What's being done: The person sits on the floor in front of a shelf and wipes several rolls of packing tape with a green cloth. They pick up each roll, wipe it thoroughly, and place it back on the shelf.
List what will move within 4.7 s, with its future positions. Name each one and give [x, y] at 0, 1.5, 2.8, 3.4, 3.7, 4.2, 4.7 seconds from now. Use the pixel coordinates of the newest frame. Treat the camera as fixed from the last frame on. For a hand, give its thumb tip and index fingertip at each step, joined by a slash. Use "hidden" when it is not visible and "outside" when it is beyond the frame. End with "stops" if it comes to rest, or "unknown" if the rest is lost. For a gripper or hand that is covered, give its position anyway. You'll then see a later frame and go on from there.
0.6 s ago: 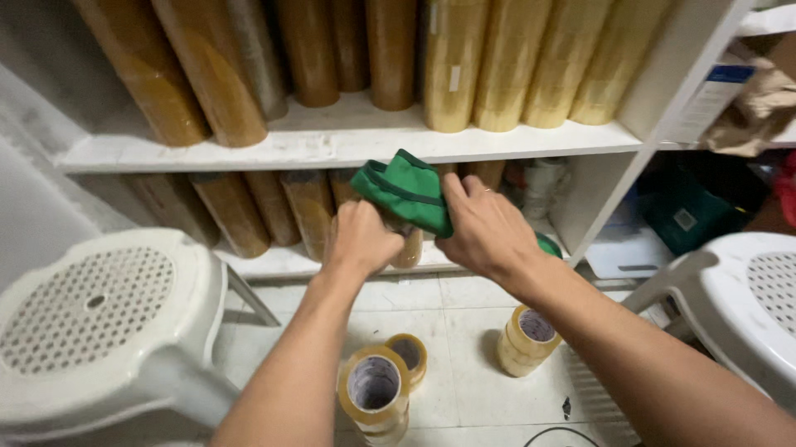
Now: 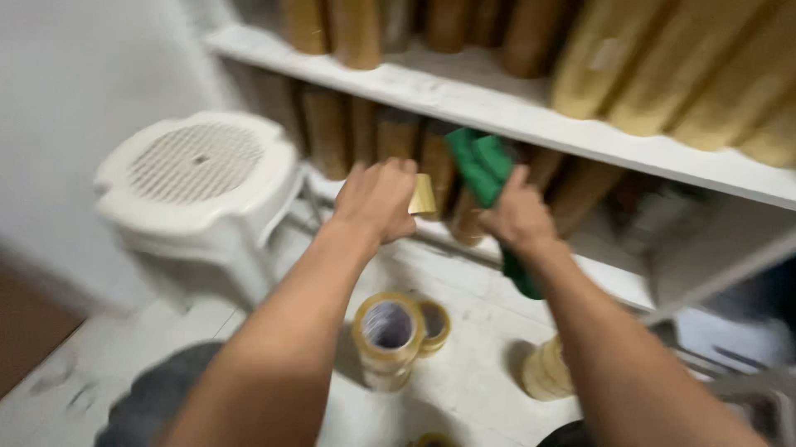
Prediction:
green cloth: [485, 171] [502, 188] [461, 176] [470, 160] [448, 160] [513, 158] [510, 168]
pale yellow packing tape roll: [418, 194] [466, 208] [421, 192] [437, 196] [439, 203] [473, 196] [473, 203]
left hand: [412, 213]/[405, 181] [465, 234]/[451, 195] [424, 202]/[421, 175] [438, 217]/[429, 182] [443, 206]/[439, 177] [461, 213]/[457, 186] [450, 212]/[460, 187]
right hand: [479, 218]/[520, 176] [488, 241]/[538, 192] [484, 248]/[470, 166] [487, 234]/[480, 150] [484, 234]/[475, 149] [509, 227]/[553, 149] [493, 234]/[538, 173]

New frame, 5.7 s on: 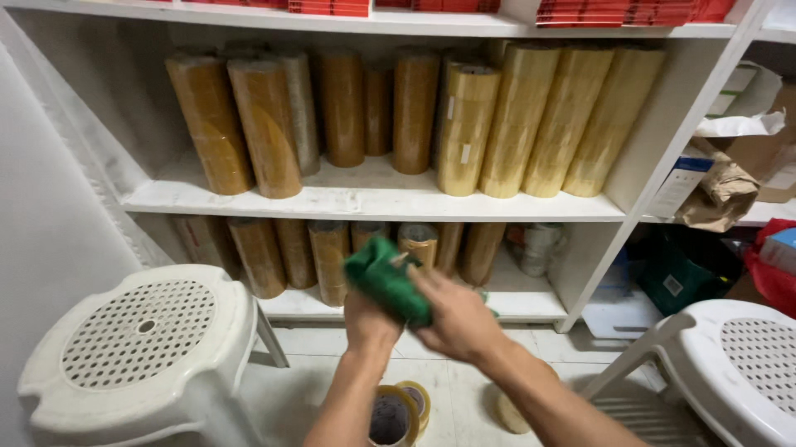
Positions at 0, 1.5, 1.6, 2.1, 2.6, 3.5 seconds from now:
green cloth: [388, 281] [443, 248] [443, 249] [428, 253] [411, 262] [409, 274]
pale yellow packing tape roll: hidden [421, 274] [421, 274] [412, 283] [399, 286] hidden
right hand: [416, 329]/[404, 266] [453, 291]/[456, 251] [455, 294]/[456, 255] [449, 302]/[444, 249] [436, 314]/[433, 255] [422, 317]/[427, 255]

